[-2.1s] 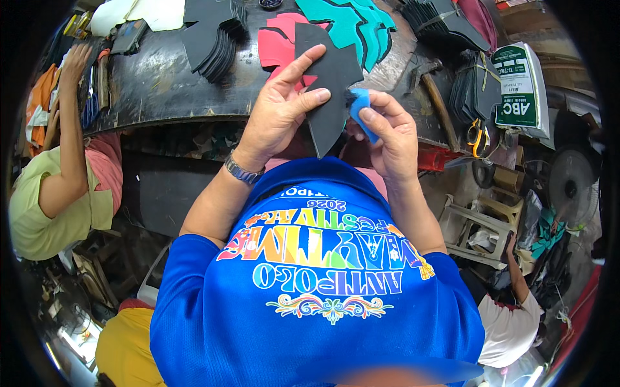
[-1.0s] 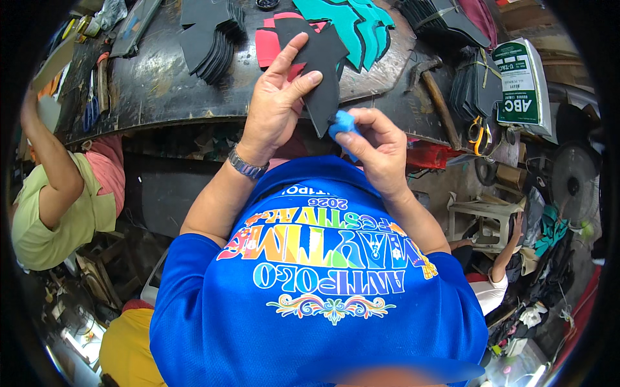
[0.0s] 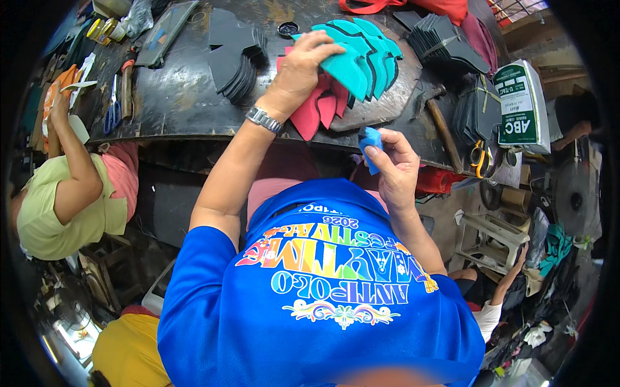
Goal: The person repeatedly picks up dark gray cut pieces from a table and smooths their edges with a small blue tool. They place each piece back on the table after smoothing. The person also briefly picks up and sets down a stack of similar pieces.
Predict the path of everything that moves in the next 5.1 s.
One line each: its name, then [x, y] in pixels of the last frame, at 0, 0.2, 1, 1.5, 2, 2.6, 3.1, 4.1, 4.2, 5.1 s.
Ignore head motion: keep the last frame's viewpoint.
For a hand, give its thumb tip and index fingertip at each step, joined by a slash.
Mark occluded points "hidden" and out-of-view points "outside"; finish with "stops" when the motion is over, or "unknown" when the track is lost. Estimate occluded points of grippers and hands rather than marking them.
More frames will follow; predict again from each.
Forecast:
small blue sponge tool: [371, 147] [377, 140] [292, 26] [308, 22] [357, 73] [341, 94] [354, 82] [393, 102] [405, 105] [379, 87]
gray cut piece with teal back: [229, 50] [229, 50] [229, 50] [224, 44] [281, 81] [313, 105] [321, 129] [358, 129] [371, 119] [383, 124]
left hand: [320, 57]/[342, 48] [308, 66]/[335, 51] [236, 35]/[211, 21] [205, 31]/[216, 31] [259, 59]/[278, 60] [306, 84]/[318, 88] [317, 108]/[326, 112] [339, 97]/[355, 96] [354, 103]/[365, 94] [363, 100]/[374, 91]
right hand: [368, 151]/[373, 136] [374, 144]/[379, 128] [295, 26]/[296, 19] [300, 23]/[305, 14] [359, 75]/[360, 61] [344, 100]/[343, 85] [356, 85]/[357, 72] [390, 108]/[392, 92] [403, 109]/[406, 97] [468, 145]/[471, 135]

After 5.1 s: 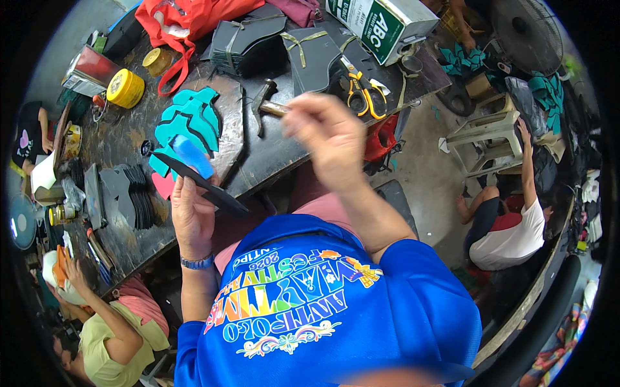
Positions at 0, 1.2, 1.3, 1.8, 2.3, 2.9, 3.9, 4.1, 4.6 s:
small blue sponge tool: [192, 156] [195, 156] [196, 154] [203, 150] [204, 149] [205, 148] [215, 140] [217, 140] [221, 135]
gray cut piece with teal back: [203, 186] [205, 183] [206, 182] [212, 179] [213, 178] [215, 176] [222, 169] [224, 168] [228, 165]
tied bundle of gray pieces: [347, 50] [351, 43] [351, 43] [346, 65] [358, 51] stops
left hand: [184, 179]/[193, 160] [187, 178]/[195, 160] [189, 177]/[196, 159] [195, 172]/[202, 155] [193, 171]/[203, 156] [196, 170]/[206, 155] [207, 161]/[215, 144] [208, 160]/[216, 145] [213, 156]/[221, 141]
right hand: [294, 122]/[290, 110] [364, 52]/[369, 51] [361, 57]/[369, 51] [348, 77]/[346, 59] [367, 64]/[371, 55] [366, 67]/[374, 53] stops

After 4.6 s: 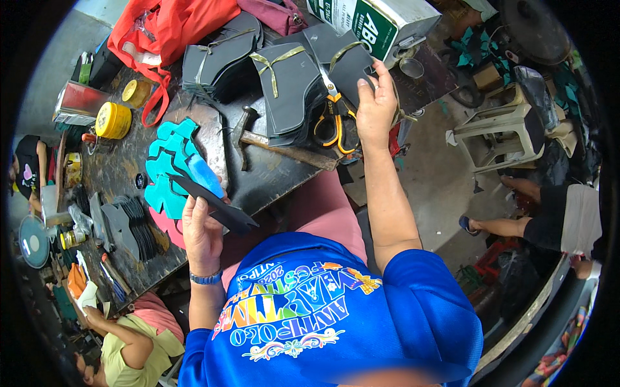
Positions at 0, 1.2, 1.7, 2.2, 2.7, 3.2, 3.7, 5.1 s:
small blue sponge tool: [203, 174] [204, 167] [207, 166] [208, 164] [210, 162] [196, 175] [191, 182] hidden
gray cut piece with teal back: [215, 204] [215, 198] [216, 196] [218, 195] [220, 191] [215, 208] [211, 216] [170, 232]
tied bundle of gray pieces: [344, 60] [330, 55] [317, 58] [313, 58] [334, 51] [334, 41] [333, 47] hidden
left hand: [198, 199]/[206, 179] [198, 191]/[206, 173] [200, 190]/[208, 172] [201, 187]/[209, 170] [201, 185]/[209, 167] [189, 202]/[197, 180] [186, 211]/[194, 191] [154, 236]/[154, 226]
right hand: [359, 81]/[370, 60] [335, 75]/[346, 64] [335, 76]/[336, 64] [335, 79]/[328, 69] [342, 67]/[353, 50] [352, 38]/[348, 30] [362, 63]/[360, 53] [207, 201]/[210, 200]

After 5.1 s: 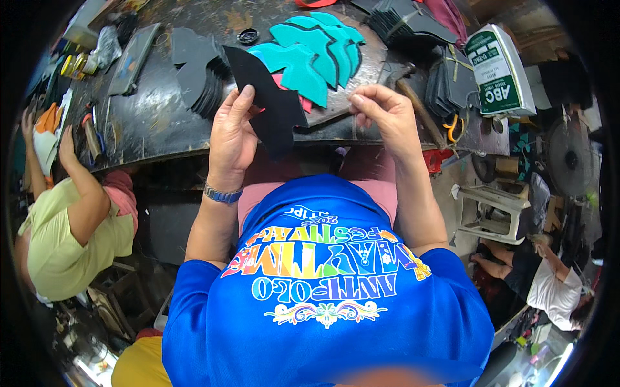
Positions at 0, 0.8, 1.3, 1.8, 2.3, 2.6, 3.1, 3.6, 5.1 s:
small blue sponge tool: hidden [254, 62] [294, 82] [314, 88] [326, 100] [331, 92] [334, 91] [324, 107] [365, 86]
gray cut piece with teal back: [269, 100] [249, 104] [258, 101] [264, 101] [285, 103] [287, 105] [288, 99] [288, 90] [341, 29]
left hand: [243, 90]/[251, 81] [235, 102]/[241, 91] [244, 87]/[255, 78] [255, 84]/[256, 71] [277, 94]/[276, 68] [286, 105]/[282, 72] [289, 105]/[284, 68] [288, 97]/[279, 58] [252, 26]/[251, 1]
right hand: [357, 100]/[351, 101] [254, 76]/[247, 74] [299, 75]/[289, 70] [325, 81]/[310, 84] [322, 109]/[325, 94] [329, 99]/[331, 88] [334, 100]/[336, 84] [322, 107]/[316, 98] [362, 88]/[362, 74]

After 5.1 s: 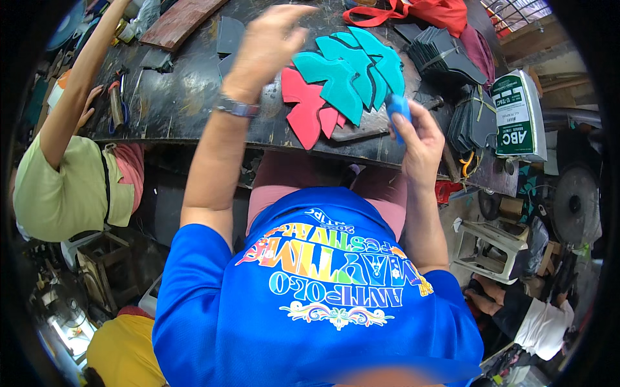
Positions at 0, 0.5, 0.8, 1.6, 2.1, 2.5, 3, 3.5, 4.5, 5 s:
small blue sponge tool: [398, 113] [379, 59] [540, 152] [526, 108] [349, 53] [297, 39] [325, 65] [337, 67] [356, 101] [352, 117]
gray cut piece with teal back: [229, 44] [229, 44] [229, 44] [229, 44] [218, 51] [234, 95] [293, 113] [311, 128] [319, 122] [319, 118]
green and white ABC tin can: [517, 116] [517, 116] [519, 116] [512, 88] stops
left hand: [303, 33]/[306, 9] [241, 46]/[216, 33] [238, 46]/[216, 32] [238, 45]/[222, 22] [205, 39]/[208, 33] [223, 81]/[227, 76] [287, 95]/[300, 93] [307, 108]/[321, 109] [314, 100]/[326, 97] [312, 98]/[324, 96]
right hand: [396, 115]/[398, 101] [383, 69]/[389, 59] [541, 146]/[544, 149] [527, 101]/[533, 104] [349, 58]/[351, 47] [303, 36]/[301, 34] [329, 70]/[326, 58] [340, 69]/[337, 56] [358, 101]/[358, 88] [354, 114]/[347, 104]

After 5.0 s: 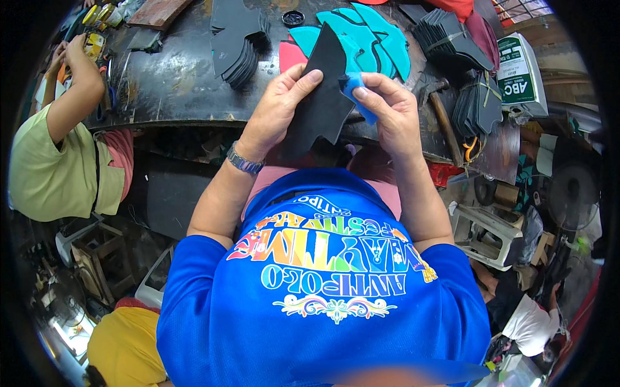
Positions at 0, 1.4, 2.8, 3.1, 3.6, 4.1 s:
small blue sponge tool: [357, 94] [398, 97] [370, 119] [359, 127] [398, 126] [382, 113]
gray cut piece with teal back: [322, 95] [352, 89] [345, 68] [341, 57] [394, 40] [381, 29]
left hand: [314, 73]/[327, 71] [333, 96]/[342, 72] [335, 82]/[331, 45] [333, 73]/[319, 34] [359, 16]/[380, 9] [270, 11]/outside
right hand: [360, 91]/[352, 81] [396, 104]/[403, 95] [371, 121]/[372, 109] [359, 133]/[362, 122] [397, 127]/[403, 118] [382, 114]/[384, 102]

